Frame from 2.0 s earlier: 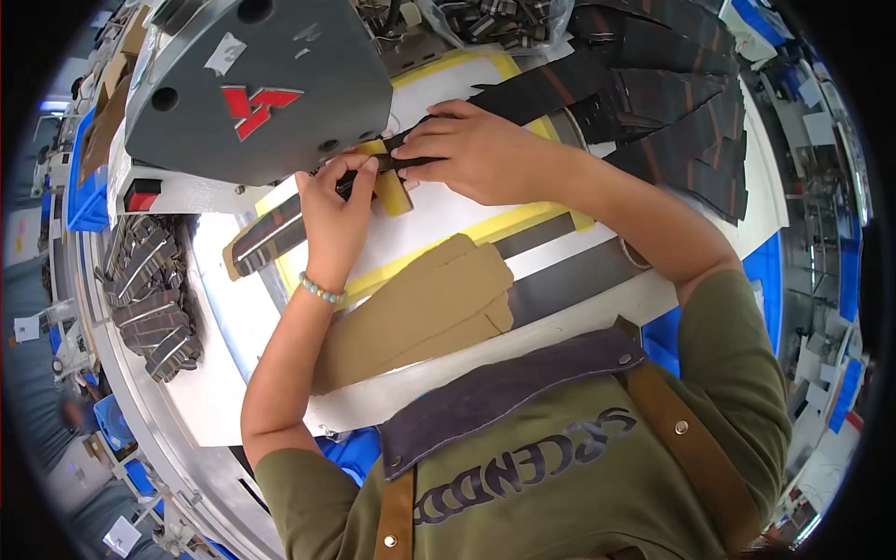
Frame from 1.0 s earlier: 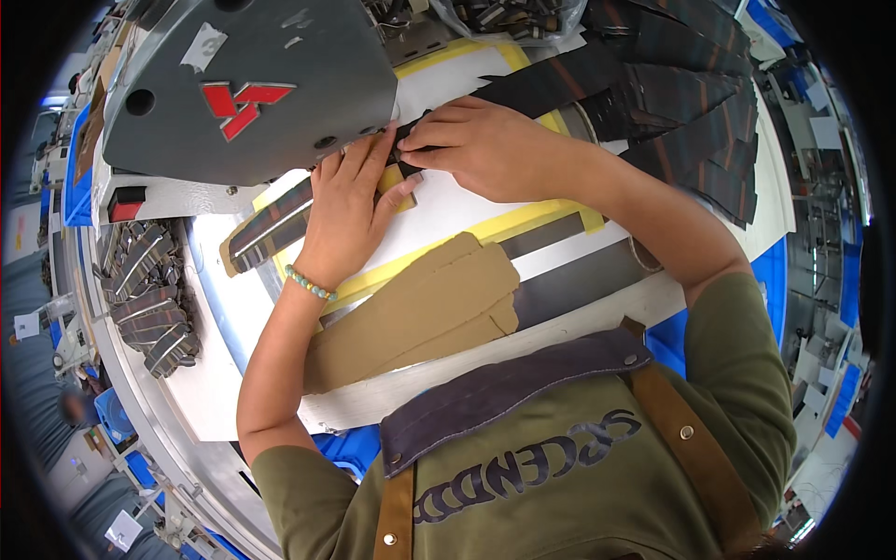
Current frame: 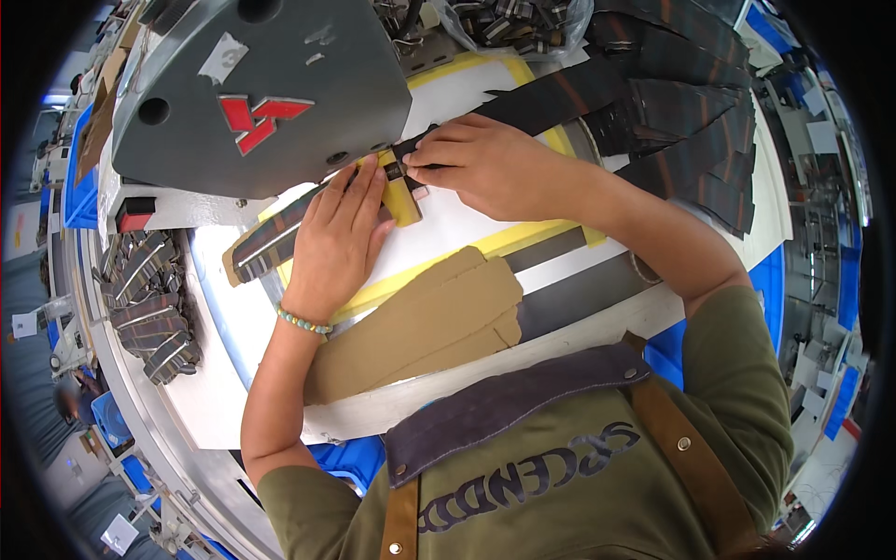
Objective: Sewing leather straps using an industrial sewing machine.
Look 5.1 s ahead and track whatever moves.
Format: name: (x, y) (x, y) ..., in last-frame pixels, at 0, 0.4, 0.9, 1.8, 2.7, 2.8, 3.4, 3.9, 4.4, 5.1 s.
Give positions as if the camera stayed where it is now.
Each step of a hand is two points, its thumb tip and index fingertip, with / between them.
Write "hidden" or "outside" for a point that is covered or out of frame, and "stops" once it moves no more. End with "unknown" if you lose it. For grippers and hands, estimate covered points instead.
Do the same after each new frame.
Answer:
dark plaid strap with zipper: (402, 157) (402, 153) (398, 135) (396, 151) stops
left hand: (385, 225)/(379, 171) (377, 216)/(375, 167) (360, 184)/(358, 159) (364, 194)/(367, 157) (363, 199)/(367, 160) (355, 193)/(356, 157) (351, 194)/(348, 159) (351, 199)/(348, 163) stops
right hand: (455, 183)/(420, 174) (448, 181)/(421, 171) (440, 148)/(410, 138) (425, 194)/(401, 167) (427, 177)/(409, 148) (427, 177)/(407, 148) (427, 176)/(407, 147) (429, 181)/(407, 152) stops

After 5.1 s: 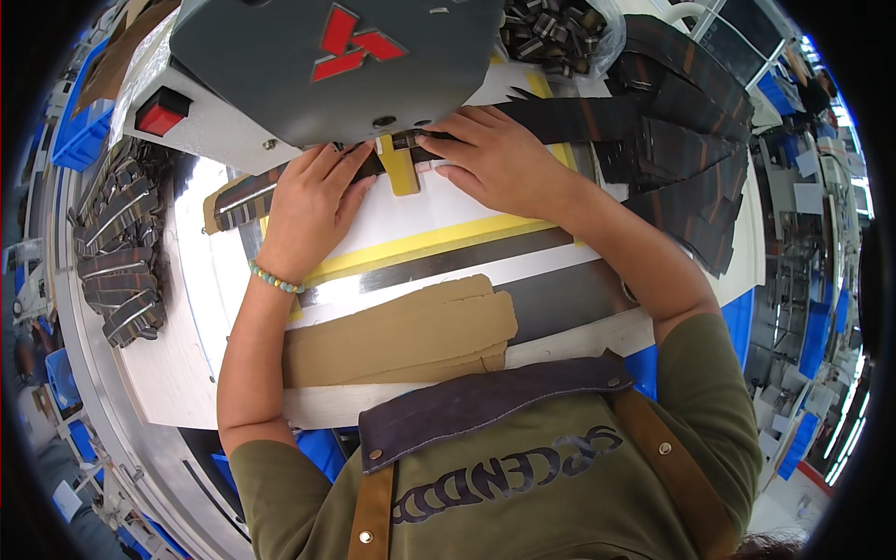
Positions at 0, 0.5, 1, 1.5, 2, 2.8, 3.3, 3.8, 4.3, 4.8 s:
dark plaid strap with zipper: (410, 146) (409, 144) (410, 141) (409, 142) (410, 140) (408, 139) (409, 140) (410, 163) (434, 247) (444, 261)
left hand: (365, 182)/(368, 141) (363, 181)/(368, 141) (363, 181)/(368, 139) (341, 187)/(356, 149) (326, 195)/(345, 152) (331, 194)/(346, 150) (329, 191)/(346, 148) (349, 205)/(355, 193) (415, 266)/(421, 235) (412, 260)/(427, 244)
right hand: (442, 173)/(428, 146) (444, 171)/(429, 142) (444, 168)/(429, 139) (444, 170)/(429, 139) (455, 158)/(437, 137) (453, 156)/(437, 138) (449, 154)/(437, 140) (448, 176)/(438, 162) (477, 246)/(473, 227) (448, 180)/(425, 161)

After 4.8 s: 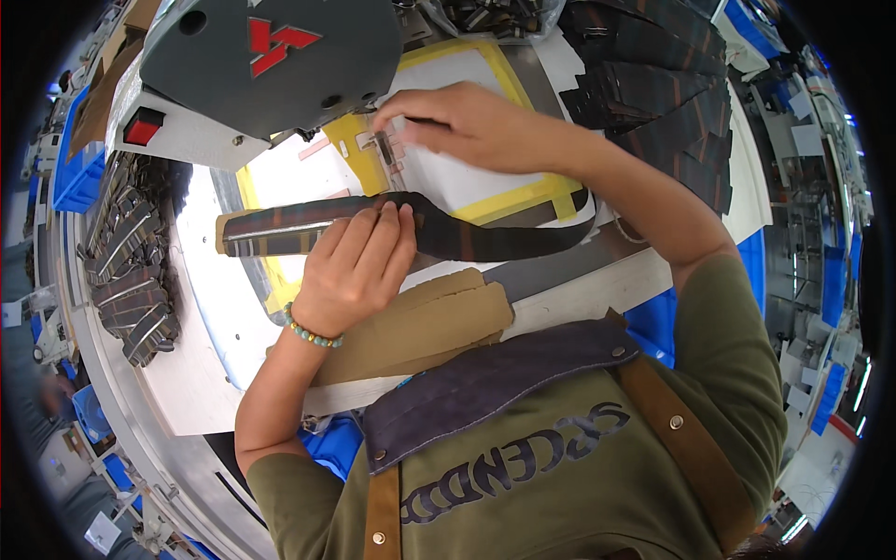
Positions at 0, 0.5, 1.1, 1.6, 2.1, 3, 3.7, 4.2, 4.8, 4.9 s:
dark plaid strap with zipper: (423, 224) (439, 250) (364, 259) (274, 304) (306, 261) (304, 257) (314, 243) (307, 191) stops
green thread snips: (485, 132) (485, 132) (485, 132) (485, 132) (485, 132) (485, 132) (485, 132) (561, 70) (536, 76) (536, 76)
left hand: (392, 228)/(403, 210) (406, 253)/(419, 240) (334, 248)/(339, 230) (102, 281)/(96, 273) (147, 277)/(179, 281) (136, 282)/(163, 262) (330, 234)/(327, 206) (306, 168)/(304, 166) (312, 160)/(302, 160) (311, 159)/(301, 161)
right hand: (416, 148)/(391, 135) (414, 166)/(391, 156) (429, 148)/(430, 128) (393, 295)/(374, 310) (477, 197)/(469, 176) (486, 198)/(477, 173) (361, 224)/(361, 208) (469, 111)/(463, 105) (426, 130)/(408, 110) (427, 131)/(408, 113)

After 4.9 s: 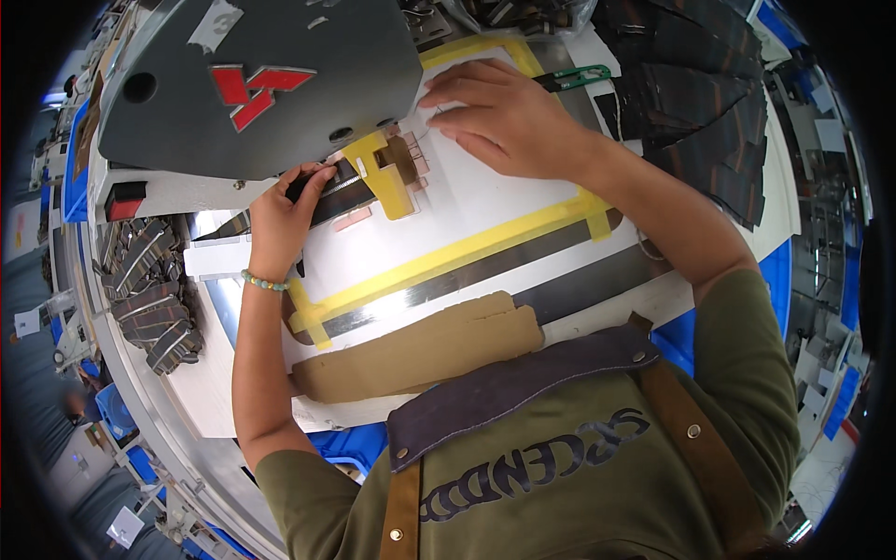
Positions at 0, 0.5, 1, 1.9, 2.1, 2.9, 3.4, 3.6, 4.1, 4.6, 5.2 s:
dark plaid strap with zipper: (325, 199) (329, 197) (328, 196) (328, 199) (328, 199) (296, 208) (292, 210) (293, 208) (293, 208) (293, 205) (283, 214)
left hand: (327, 173)/(316, 173) (328, 173)/(319, 166) (329, 207)/(315, 173) (322, 182)/(316, 176) (324, 179)/(318, 178) (365, 227)/(345, 190) (361, 229)/(345, 189) (362, 230)/(345, 187) (360, 231)/(342, 190) (363, 228)/(345, 187) (358, 225)/(343, 189)
right hand: (451, 142)/(430, 123) (459, 123)/(468, 117) (446, 196)/(417, 172) (448, 178)/(417, 165) (445, 184)/(418, 174) (448, 187)/(422, 172) (447, 190)/(416, 170) (447, 190)/(417, 169) (446, 170)/(420, 144) (446, 171)/(415, 137) (525, 19)/(503, 7)

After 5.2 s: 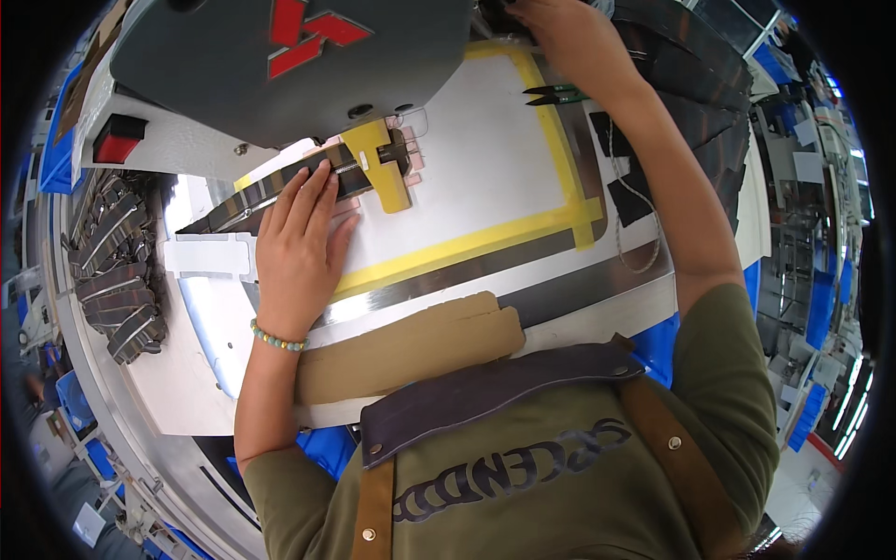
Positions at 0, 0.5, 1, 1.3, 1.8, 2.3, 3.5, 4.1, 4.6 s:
small dark folded tab: hidden (442, 195) (428, 233) (412, 235) (378, 149) (392, 150) (391, 150) (392, 149) (403, 142)
left hand: (341, 217)/(331, 179) (406, 252)/(402, 197) (411, 241)/(418, 240) (398, 243)/(411, 237) (369, 222)/(367, 166) (378, 223)/(380, 157) (376, 218)/(377, 163) (373, 217)/(377, 157) (377, 187)/(381, 130)
right hand: (533, 33)/(513, 18) (451, 182)/(439, 172) (453, 228)/(425, 226) (456, 234)/(430, 229) (413, 168)/(400, 159) (431, 173)/(425, 160) (432, 186)/(410, 144) (429, 186)/(412, 143) (434, 144)/(428, 95)

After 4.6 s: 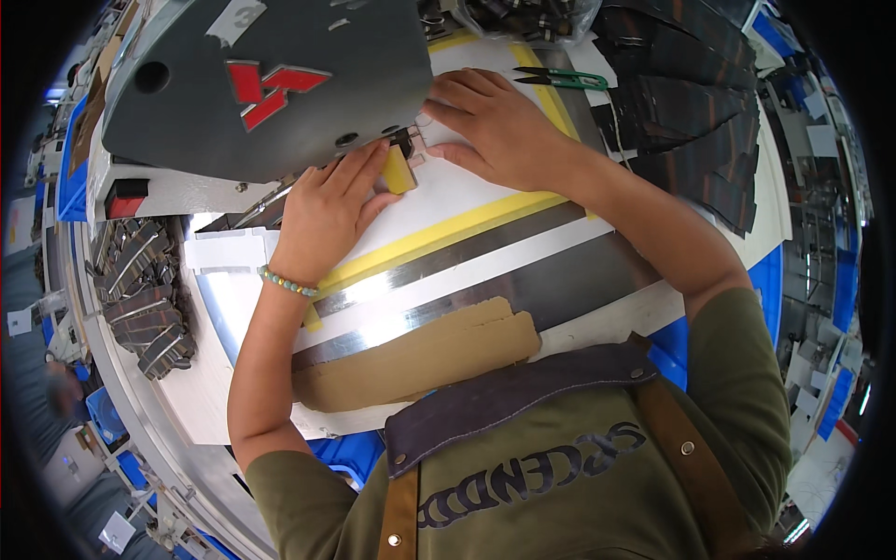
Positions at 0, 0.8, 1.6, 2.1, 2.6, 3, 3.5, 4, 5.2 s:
dark plaid strap with zipper: (270, 210) (275, 210) (300, 206) (280, 230) (328, 197) (308, 198) (306, 196) (305, 195) (381, 204)
left hand: (386, 200)/(383, 145) (386, 213)/(386, 159) (264, 269)/(260, 232) (363, 257)/(363, 252) (404, 256)/(391, 206) (410, 221)/(405, 168) (408, 213)/(411, 164) (401, 210)/(396, 166) (371, 186)/(368, 147)
right hand: (437, 154)/(426, 106) (460, 162)/(441, 119) (647, 165)/(632, 134) (457, 269)/(425, 235) (451, 152)/(459, 145) (422, 138)/(426, 129) (434, 125)/(420, 123) (469, 165)/(425, 180) (449, 146)/(417, 156)

